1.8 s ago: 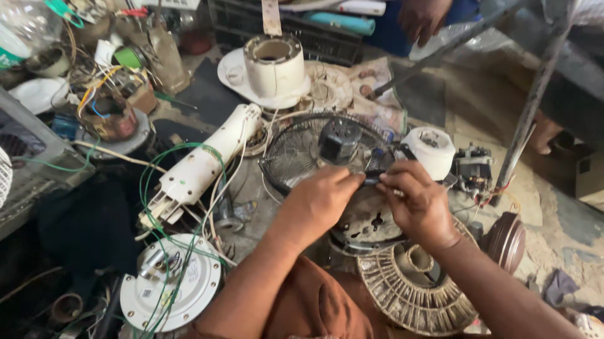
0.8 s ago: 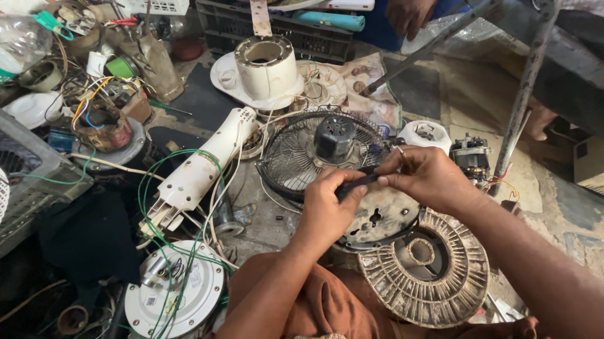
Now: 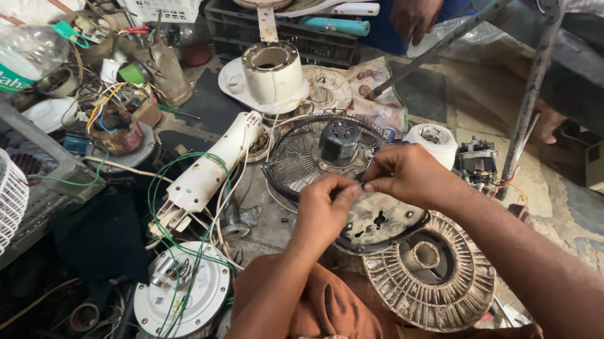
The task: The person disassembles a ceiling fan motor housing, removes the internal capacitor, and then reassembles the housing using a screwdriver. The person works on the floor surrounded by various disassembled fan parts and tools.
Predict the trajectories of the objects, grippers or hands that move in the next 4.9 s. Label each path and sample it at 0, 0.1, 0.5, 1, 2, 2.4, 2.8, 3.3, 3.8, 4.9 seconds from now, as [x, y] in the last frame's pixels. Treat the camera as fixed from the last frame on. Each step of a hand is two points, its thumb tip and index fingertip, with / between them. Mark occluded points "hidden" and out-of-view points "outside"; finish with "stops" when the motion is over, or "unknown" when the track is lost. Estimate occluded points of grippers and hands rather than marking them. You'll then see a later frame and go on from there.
round black fan base with dusty metal plate: [379, 216] [379, 217] [378, 220] [370, 223] [383, 213] [392, 214] [390, 213] [390, 212] [391, 209] [384, 211]
yellow-handled screwdriver: hidden hidden hidden hidden hidden hidden [442, 184] [447, 208] hidden [440, 240]
left hand: [355, 189]/[353, 187] [352, 194]/[351, 190] [345, 204]/[341, 197] [328, 214]/[326, 208] [348, 219]/[340, 217] [369, 197]/[369, 185] [391, 193]/[401, 173] [411, 179]/[406, 173] [409, 181]/[422, 170] [426, 189]/[437, 181]
right hand: [369, 190]/[371, 181] [367, 194]/[369, 183] [358, 196]/[356, 191] [344, 209]/[343, 202] [373, 193]/[378, 180] [404, 181]/[403, 172] [422, 181]/[417, 177] [430, 183]/[424, 187] [428, 191]/[427, 191] [419, 222]/[425, 220]

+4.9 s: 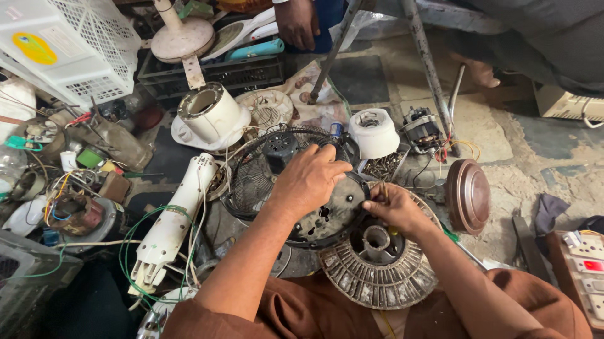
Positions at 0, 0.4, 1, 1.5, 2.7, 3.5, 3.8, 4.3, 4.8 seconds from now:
round black fan base with dusty metal plate: [323, 206] [323, 208] [323, 204] [324, 204] [318, 210] [309, 212] [311, 209] [308, 204] [309, 201]
yellow-handled screwdriver: [390, 215] [389, 219] [379, 230] [378, 235] hidden hidden hidden hidden [346, 239]
left hand: [340, 179]/[348, 168] [341, 179]/[346, 170] [341, 177]/[347, 169] [341, 176]/[345, 169] [337, 189]/[344, 175] [329, 189]/[333, 165] [290, 229]/[265, 225] [310, 234]/[292, 230] [315, 236]/[299, 233]
right hand: [365, 204]/[373, 200] [367, 204]/[372, 204] [364, 201]/[366, 202] [367, 202]/[366, 201] [360, 194]/[361, 188] [352, 201]/[355, 197] [358, 204]/[362, 201] [349, 219]/[356, 222] [347, 216]/[353, 217]

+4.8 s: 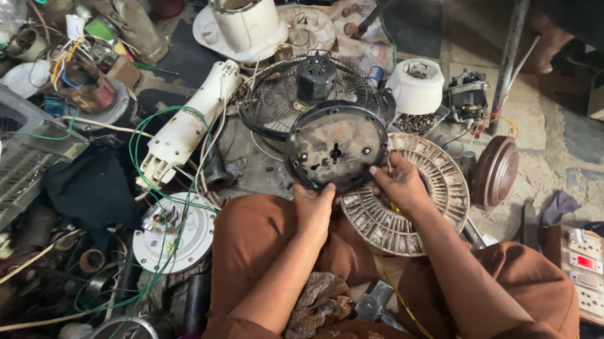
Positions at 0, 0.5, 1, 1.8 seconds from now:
round black fan base with dusty metal plate: [336, 147] [340, 138] [312, 130] [291, 133]
yellow-handled screwdriver: [393, 186] [389, 187] [470, 202] [470, 202]
left hand: [334, 184]/[317, 177] [333, 180]/[315, 162] [319, 180]/[318, 182] [297, 174]/[298, 173]
right hand: [372, 171]/[378, 173] [381, 169]/[383, 168] [434, 200]/[457, 176] outside

